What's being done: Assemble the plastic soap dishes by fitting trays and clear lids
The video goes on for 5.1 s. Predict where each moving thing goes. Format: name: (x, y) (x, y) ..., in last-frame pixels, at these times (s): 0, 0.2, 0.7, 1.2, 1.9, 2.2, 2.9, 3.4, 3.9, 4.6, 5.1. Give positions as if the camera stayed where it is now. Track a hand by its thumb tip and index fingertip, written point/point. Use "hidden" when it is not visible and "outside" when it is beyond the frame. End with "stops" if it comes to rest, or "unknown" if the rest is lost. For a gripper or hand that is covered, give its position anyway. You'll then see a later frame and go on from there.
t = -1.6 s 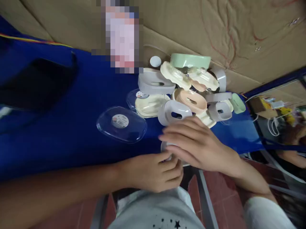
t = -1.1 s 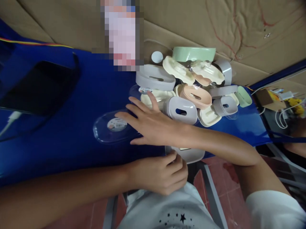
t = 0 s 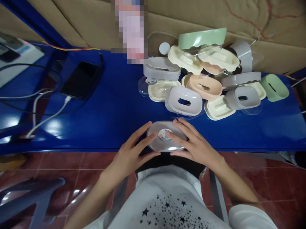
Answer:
large clear lid with sticker: (166, 135) (166, 135) (165, 135) (163, 134) (125, 121) (110, 112) stops
large gray soap dish with cream base: (166, 138) (165, 137) (164, 136) (162, 135) (125, 124) (113, 114) stops
gray slotted tray: (184, 101) (184, 101) (184, 101) (184, 101) (184, 101) (185, 101) (185, 124) (189, 123) (189, 106) (233, 83) (242, 83)
clear lid with sticker: (187, 116) (187, 116) (187, 116) (187, 116) (187, 116) (191, 115) (178, 134) (166, 132) (157, 129) (155, 123) (155, 123)
cream soap dish base: (163, 90) (163, 90) (163, 90) (163, 90) (163, 90) (163, 90) (163, 90) (163, 90) (163, 90) (162, 87) (178, 104)
left hand: (157, 150)/(158, 133) (157, 151)/(155, 132) (157, 151)/(151, 133) (156, 149)/(150, 133) (125, 138)/(107, 122) (130, 135)/(117, 118) (170, 145)/(177, 139) (159, 146)/(161, 143) (152, 142)/(152, 141) (184, 109)/(176, 92) (188, 139)/(191, 122)
right hand: (172, 154)/(165, 133) (170, 151)/(162, 136) (169, 151)/(161, 137) (171, 146)/(165, 130) (189, 136)/(191, 119) (192, 134)/(186, 124) (192, 148)/(190, 135) (210, 134)/(204, 130) (196, 122)/(201, 102) (246, 103)/(258, 89) (244, 110)/(283, 95)

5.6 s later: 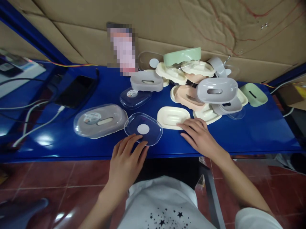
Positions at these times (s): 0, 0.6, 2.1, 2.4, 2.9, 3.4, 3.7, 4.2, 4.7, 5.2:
gray slotted tray: (217, 90) (217, 90) (173, 134) (171, 135) (168, 132) (176, 133) (176, 133) (174, 132) (168, 130) (170, 132)
clear lid with sticker: (143, 129) (180, 142) (141, 113) (141, 113) (140, 111) (176, 130) (176, 130) (175, 131) (169, 129) (170, 131)
cream soap dish base: (174, 118) (172, 134) (172, 134) (172, 134) (172, 134) hidden hidden hidden hidden hidden
left hand: (143, 147)/(146, 143) (161, 151)/(166, 137) (160, 147)/(165, 139) (161, 151)/(168, 142) (142, 132)/(154, 122) (173, 156)/(168, 153) (163, 149)/(145, 125) (171, 149)/(176, 140) (168, 145)/(171, 132) (167, 148)/(171, 135)
right hand: (182, 134)/(176, 125) (178, 156)/(207, 133) (182, 153)/(171, 145) (186, 150)/(175, 144) (178, 152)/(172, 135) (181, 160)/(202, 131) (188, 148)/(186, 130) (186, 145)/(179, 134) (178, 143)/(168, 131) (180, 147)/(177, 132)

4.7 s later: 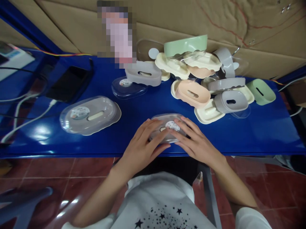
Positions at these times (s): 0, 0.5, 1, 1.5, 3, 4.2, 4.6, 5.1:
gray slotted tray: (167, 129) (169, 131) (164, 131) (163, 130) (136, 104) stops
clear lid with sticker: (168, 128) (170, 130) (165, 130) (163, 128) (136, 102) stops
peach slotted tray: (193, 93) (193, 93) (193, 93) (193, 93) (160, 127) (119, 141) (131, 134) (130, 134)
small gray slotted tray: (231, 101) (231, 101) (231, 101) (231, 101) (229, 101) (166, 132) (178, 128) (207, 123)
cream soap dish base: (209, 112) (209, 112) (209, 112) (209, 112) (209, 112) (206, 112) (207, 117) (193, 128)
left hand: (167, 144)/(170, 131) (166, 147)/(170, 135) (159, 147)/(162, 136) (158, 145)/(159, 134) (159, 143)/(165, 136) (125, 155)/(125, 149) (136, 152)/(140, 148) (187, 137)/(192, 135)
right hand: (178, 142)/(167, 130) (179, 146)/(176, 132) (178, 143)/(169, 132) (179, 139)/(169, 133) (222, 116)/(228, 100) (209, 132)/(205, 121) (187, 143)/(181, 137) (212, 138)/(212, 130)

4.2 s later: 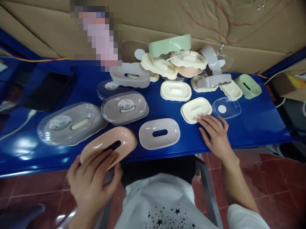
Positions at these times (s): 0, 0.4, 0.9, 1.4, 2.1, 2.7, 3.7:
peach slotted tray: (109, 148) (122, 139) stops
small gray slotted tray: (159, 134) (171, 129) (199, 121) (173, 131) (171, 133) (171, 133) (168, 132)
cream soap dish base: (197, 110) (197, 115) (185, 127) (172, 133) (172, 133) hidden hidden
small clear lid with sticker: (227, 107) (227, 107) (227, 107) (227, 107) (228, 109) (179, 131) (168, 130)
left hand: (117, 161)/(117, 155) (129, 157)/(132, 152) (181, 137)/(186, 134) (162, 147)/(167, 138) (138, 157)/(145, 150) (166, 146)/(171, 136) (158, 145)/(164, 135)
right hand: (201, 129)/(197, 119) (180, 143)/(173, 137) (205, 135)/(203, 127) (182, 146)/(173, 140) (219, 121)/(218, 117) (196, 142)/(204, 123) (181, 145)/(175, 134)

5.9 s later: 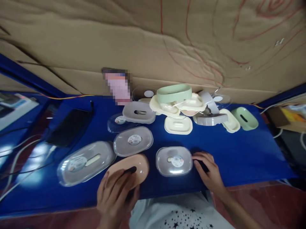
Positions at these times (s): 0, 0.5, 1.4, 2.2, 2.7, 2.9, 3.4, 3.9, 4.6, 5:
peach slotted tray: (127, 172) (127, 168) (135, 176) (135, 176) (135, 176) (135, 176) (135, 176) (135, 176) (135, 176) (134, 169)
clear oval lid with sticker: (120, 123) (120, 123) (114, 113) (100, 134) (81, 138) (119, 137) (173, 177) (178, 155) (188, 142) (170, 177)
left hand: (135, 180)/(136, 176) (135, 178)/(138, 172) (122, 129)/(118, 111) (98, 145)/(95, 129) (85, 152)/(73, 132) (109, 157)/(113, 134) (164, 193)/(166, 168) (171, 171)/(176, 150) (154, 166)/(161, 149) (135, 190)/(139, 179)
right hand: (196, 162)/(192, 160) (195, 162)/(192, 157) (193, 138)/(187, 135) (189, 148)/(184, 148) (192, 142)/(187, 141) (190, 143)/(186, 142) (197, 178)/(195, 149) (188, 162)/(185, 152) (199, 156)/(196, 142) (185, 191)/(177, 182)

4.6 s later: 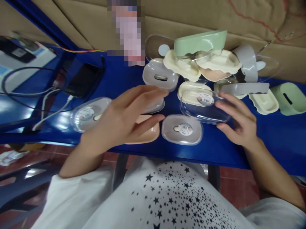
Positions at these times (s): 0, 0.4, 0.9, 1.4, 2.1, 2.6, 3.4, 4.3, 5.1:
peach slotted tray: (145, 130) (140, 130) (143, 125) (141, 125) (143, 126) (143, 127) (182, 113) (183, 120) (181, 130)
small gray slotted tray: (182, 130) (182, 130) (182, 130) (182, 127) (109, 76) (111, 80) stops
small clear lid with sticker: (183, 129) (183, 129) (183, 129) (183, 126) (108, 73) (110, 78) stops
clear oval lid with sticker: (205, 106) (176, 139) (234, 126) (231, 122) (231, 122) (231, 122) (231, 122) (231, 122) (228, 133)
cream scalloped soap dish base: (194, 93) (194, 93) (194, 93) (194, 93) (194, 93) (191, 106) (185, 128) (184, 121) (181, 130)
left hand: (160, 122)/(171, 100) (140, 147)/(143, 139) (142, 139)/(146, 132) (142, 139)/(144, 134) (142, 139)/(143, 133) (142, 140)/(144, 135) (180, 125)/(185, 121) (177, 134)/(184, 128) (174, 142)/(185, 122)
right hand: (214, 126)/(216, 105) (189, 158)/(183, 146) (235, 140)/(244, 128) (188, 140)/(181, 121) (120, 88)/(101, 64) (156, 96)/(149, 80) (198, 131)/(192, 118) (202, 133)/(193, 123) (220, 146)/(219, 126)

